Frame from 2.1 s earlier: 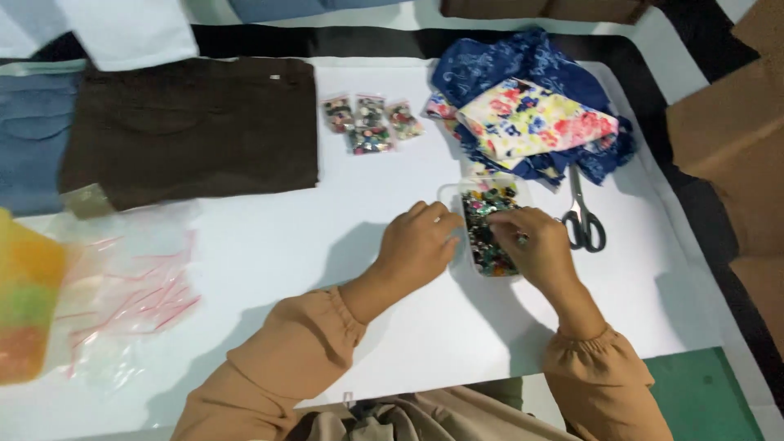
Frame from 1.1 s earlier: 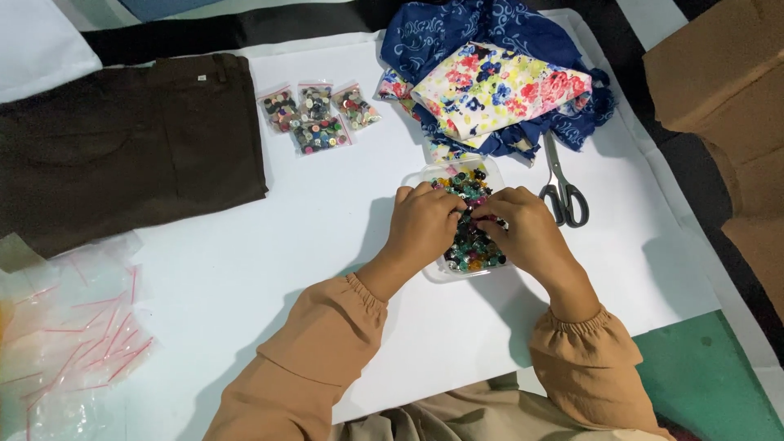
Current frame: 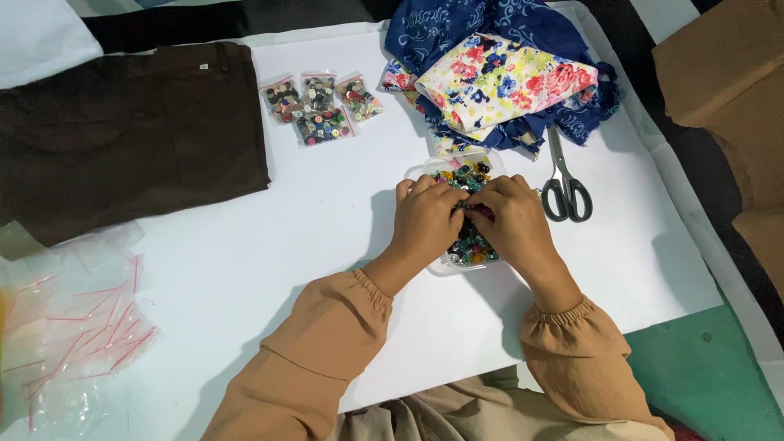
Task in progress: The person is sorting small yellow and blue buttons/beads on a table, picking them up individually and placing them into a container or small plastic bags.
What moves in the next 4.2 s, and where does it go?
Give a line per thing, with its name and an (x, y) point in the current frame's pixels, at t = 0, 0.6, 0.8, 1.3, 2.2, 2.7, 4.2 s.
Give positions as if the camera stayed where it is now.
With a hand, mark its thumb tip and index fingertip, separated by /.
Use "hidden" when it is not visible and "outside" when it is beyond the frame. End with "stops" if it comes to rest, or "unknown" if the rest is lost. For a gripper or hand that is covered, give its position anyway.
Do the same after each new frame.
teal button: hidden (436, 201) (380, 210) (309, 222) stops
teal button: hidden hidden (399, 204) (318, 217) (324, 218) stops
left hand: (457, 210)/(464, 197) (443, 206)/(440, 196) (378, 214)/(376, 207) (307, 229)/(307, 221) (431, 207)/(433, 202) (452, 190)/(456, 185) (302, 243)/(296, 221)
right hand: (476, 212)/(472, 202) (467, 208)/(473, 200) (402, 214)/(398, 195) (326, 221)/(314, 208) (479, 175)/(472, 171) (479, 187)/(475, 178) (327, 228)/(328, 225)

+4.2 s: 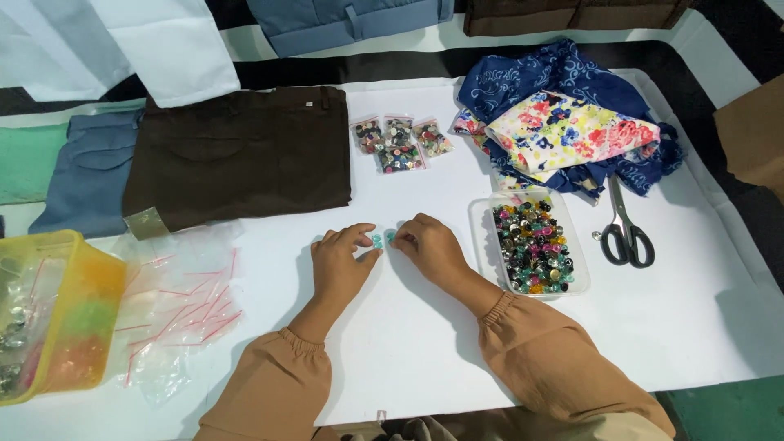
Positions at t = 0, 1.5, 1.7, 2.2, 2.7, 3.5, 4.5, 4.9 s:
teal button: hidden hidden hidden hidden (484, 217) (383, 256) stops
left hand: (375, 252)/(373, 232) (509, 218)/(511, 218) (511, 222)/(512, 218) (525, 216)/(523, 212) (478, 225)/(487, 214) (384, 263)/(382, 254) (388, 266)/(379, 233) (448, 263)/(455, 245)
right hand: (399, 241)/(400, 239) (529, 212)/(528, 209) (530, 212)/(529, 209) (542, 203)/(537, 197) (518, 205)/(521, 198) (395, 252)/(395, 248) (409, 247)/(398, 237) (508, 229)/(497, 220)

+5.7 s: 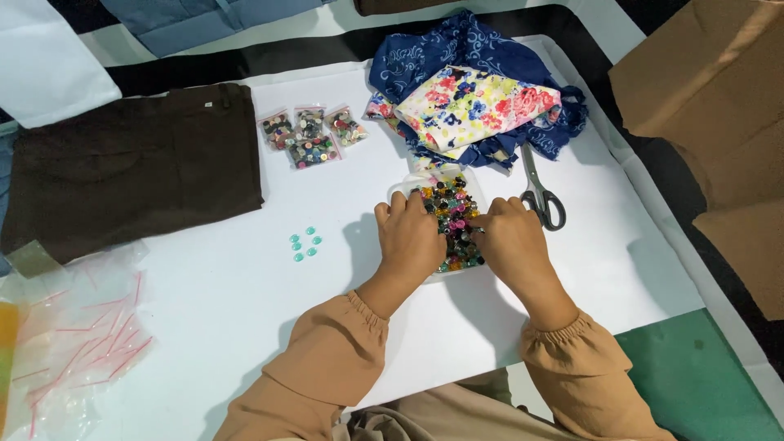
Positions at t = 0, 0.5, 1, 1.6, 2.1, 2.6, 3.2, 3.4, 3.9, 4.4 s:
small clear zip bag: hidden hidden hidden hidden hidden hidden (95, 312) (88, 309) (207, 242) (242, 244)
teal button: hidden hidden (402, 234) (302, 266) stops
left hand: (438, 236)/(430, 233) (438, 233)/(435, 229) (400, 245)/(396, 234) (297, 273)/(293, 267) (172, 292)/(153, 276) (71, 331)/(21, 283) (84, 309)/(83, 303) (76, 301)/(73, 298) (199, 238)/(197, 233) (241, 238)/(239, 239)
right hand: (482, 236)/(475, 226) (478, 233)/(474, 227) (444, 219)/(444, 208) (314, 265)/(309, 258) (233, 329)/(233, 327) (93, 315)/(81, 317) (113, 299)/(103, 298) (98, 290)/(84, 294) (220, 218)/(210, 222) (250, 221)/(235, 218)

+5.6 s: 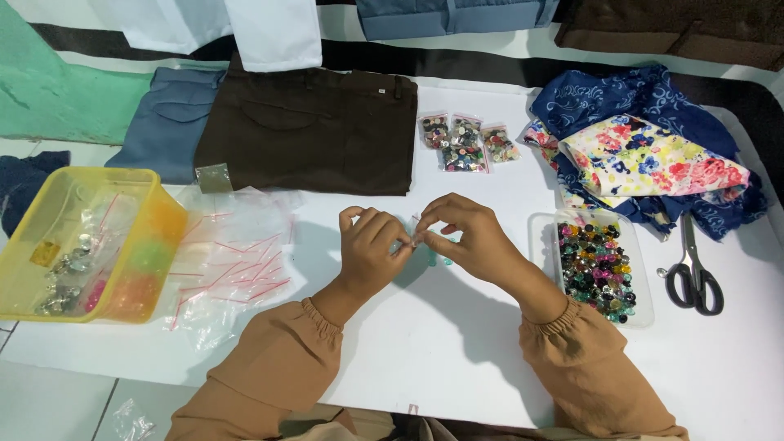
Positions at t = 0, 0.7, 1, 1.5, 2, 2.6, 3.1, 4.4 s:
small clear zip bag: (413, 244) (420, 238) (413, 239) (396, 220) (397, 221) stops
teal button: hidden hidden hidden (447, 234) (442, 230) (426, 211) hidden hidden
teal button: (431, 241) (431, 241) (431, 241) (431, 241) (431, 241) (431, 241) (431, 241) (426, 212)
left hand: (403, 228)/(403, 243) (434, 245)/(428, 216) (430, 243)/(428, 218) (419, 228)/(400, 193) (422, 230)/(402, 195) (428, 237)/(410, 201) stops
right hand: (421, 236)/(418, 228) (432, 235)/(422, 225) (424, 239)/(423, 226) (458, 242)/(450, 235) (446, 234)/(440, 225) (425, 218)/(423, 203) (441, 231)/(422, 224) (427, 221)/(423, 204)

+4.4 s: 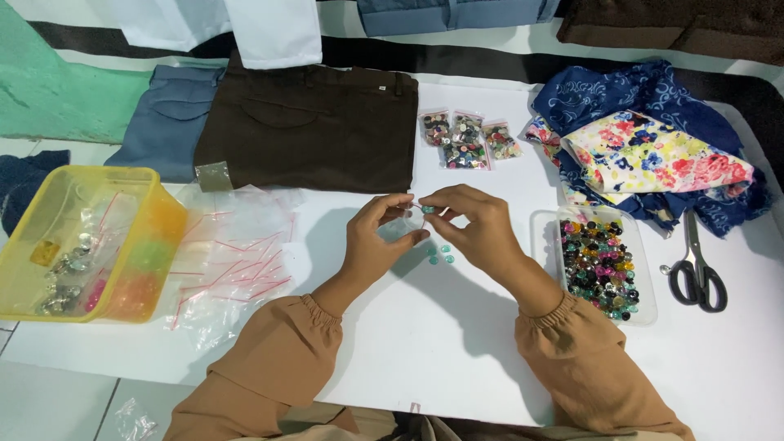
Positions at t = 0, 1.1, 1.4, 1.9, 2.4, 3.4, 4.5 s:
small clear zip bag: (403, 222) (406, 225) (403, 225) (409, 228) (403, 227) (402, 225) (423, 236)
teal button: (448, 258) (447, 255) (447, 254) (426, 219) hidden hidden hidden
left hand: (429, 233)/(411, 198) (427, 238)/(414, 206) (425, 235)/(412, 203) (432, 240)/(420, 207) (424, 235)/(411, 203) (423, 238)/(410, 204) (431, 250)/(434, 226)
right hand: (428, 218)/(424, 201) (451, 254)/(445, 253) (454, 259)/(447, 255) (433, 230)/(428, 209) (427, 254)/(431, 262) (447, 231)/(440, 223) (432, 230)/(428, 213)

